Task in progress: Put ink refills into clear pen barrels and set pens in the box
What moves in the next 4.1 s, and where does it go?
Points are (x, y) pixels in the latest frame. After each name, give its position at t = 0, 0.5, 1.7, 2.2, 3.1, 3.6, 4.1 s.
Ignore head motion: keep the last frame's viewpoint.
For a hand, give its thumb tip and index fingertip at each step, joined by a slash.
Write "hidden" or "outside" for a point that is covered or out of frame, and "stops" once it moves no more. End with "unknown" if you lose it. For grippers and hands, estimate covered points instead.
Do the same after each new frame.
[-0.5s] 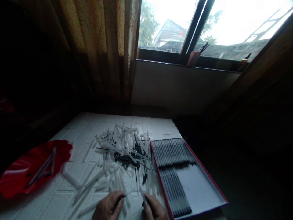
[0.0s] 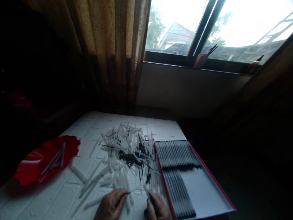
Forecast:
clear pen barrel: (148, 195) (147, 196) hidden hidden (155, 202) (155, 197) (143, 195)
thin ink refill: (130, 192) (131, 192) (127, 194) (129, 200) hidden hidden hidden
small black pen tip: hidden hidden hidden hidden (147, 213) (138, 198) (130, 185)
left hand: (127, 197)/(130, 194) (127, 198)/(130, 194) (123, 184)/(126, 186) (125, 188)/(125, 188) (143, 201)/(145, 184) (144, 208)/(146, 209) (129, 188)/(129, 182)

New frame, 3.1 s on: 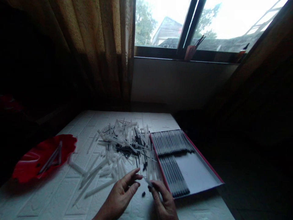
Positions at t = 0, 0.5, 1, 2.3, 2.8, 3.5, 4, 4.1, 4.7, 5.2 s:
clear pen barrel: (151, 185) (150, 180) (140, 180) (136, 183) (135, 182) (138, 180) (139, 182) stops
small black pen tip: (143, 194) (134, 182) (126, 172) (126, 175) (126, 176) (129, 178) stops
left hand: (138, 184)/(140, 170) (141, 192)/(144, 193) (126, 175)/(127, 170) (125, 176)/(127, 174) (126, 177)/(129, 176) (126, 178)/(128, 176) (128, 177)/(129, 179) (127, 178)/(129, 179) (127, 178)/(129, 178) (126, 178)/(129, 176)
right hand: (153, 190)/(149, 183) (150, 183)/(148, 178) (143, 186)/(140, 178) (140, 186)/(135, 182) (140, 187)/(135, 181) (141, 184)/(138, 179) (142, 185)/(140, 181) (142, 185)/(140, 181) (142, 187)/(141, 183) (142, 186)/(139, 182)

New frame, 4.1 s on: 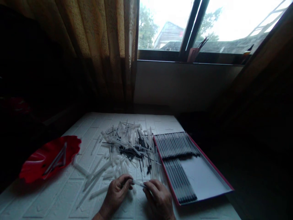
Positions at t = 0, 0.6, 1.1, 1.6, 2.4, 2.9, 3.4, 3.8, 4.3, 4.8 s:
left hand: (131, 180)/(133, 182) (131, 181)/(133, 180) (131, 181)/(133, 178) (130, 180)/(132, 178) (129, 179)/(132, 177) (129, 178)/(131, 176) (127, 178)/(131, 173) (128, 176)/(129, 181) (128, 177)/(130, 174) (129, 179)/(131, 176)
right hand: (147, 189)/(144, 184) (147, 191)/(146, 187) (147, 189)/(143, 185) (148, 188)/(144, 186) (147, 188)/(146, 186) (147, 189)/(146, 187) (149, 187)/(146, 185) (148, 188)/(145, 185) (149, 186)/(150, 183) (154, 181)/(153, 183)

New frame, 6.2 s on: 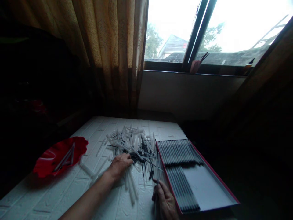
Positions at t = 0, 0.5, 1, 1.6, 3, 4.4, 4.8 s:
clear pen barrel: (157, 192) (154, 189) (143, 190) (140, 193) (134, 207) (194, 182) (192, 187)
clear pen cap: hidden (133, 163) (131, 181) (129, 186) (127, 208) (187, 168) hidden
left hand: (129, 163)/(133, 166) (133, 165)/(136, 166) (128, 181)/(131, 179) (128, 187)/(130, 186) (127, 209)/(127, 214) (122, 192)/(125, 190) (122, 192)/(125, 190)
right hand: (159, 186)/(153, 180) (153, 188)/(152, 183) (142, 193)/(137, 186) (141, 195)/(135, 190) (137, 210)/(137, 216) (190, 175)/(189, 175) (190, 177)/(187, 173)

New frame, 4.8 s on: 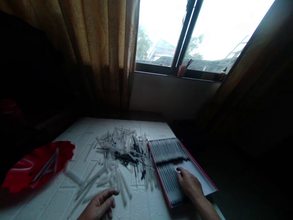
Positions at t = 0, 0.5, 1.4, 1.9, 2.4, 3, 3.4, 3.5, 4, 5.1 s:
clear pen barrel: hidden (150, 181) (138, 185) (139, 188) (140, 191) (142, 201) (132, 199) (132, 200) (130, 201) (143, 201)
thin ink refill: hidden hidden hidden hidden hidden (122, 173) (122, 177) (122, 179) (123, 182) hidden
left hand: (114, 197)/(117, 194) (112, 195)/(117, 191) (113, 197)/(118, 194) (120, 164)/(124, 164) (120, 160)/(123, 163) (123, 169)/(122, 168) (121, 171)/(119, 168) (122, 172)/(120, 169) (123, 176)/(123, 174) (143, 180)/(142, 177)
right hand: (178, 172)/(176, 169) (154, 175)/(152, 176) (141, 196)/(138, 196) unknown

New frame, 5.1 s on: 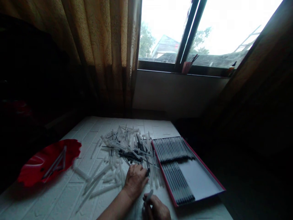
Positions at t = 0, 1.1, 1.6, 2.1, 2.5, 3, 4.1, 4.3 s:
clear pen barrel: (148, 199) (134, 199) (133, 202) (132, 199) stops
small black pen tip: (147, 174) (126, 188) (124, 192) (121, 196) stops
left hand: (147, 178)/(147, 175) (127, 189)/(126, 188) (124, 194)/(124, 192) (122, 196)/(121, 195) (120, 196)/(118, 197) stops
right hand: (147, 205)/(143, 198) (139, 208)/(136, 208) (139, 209)/(135, 206) (139, 201)/(137, 200) (137, 200)/(137, 200) (137, 206)/(137, 198) (139, 204)/(137, 194) (139, 200)/(138, 202)

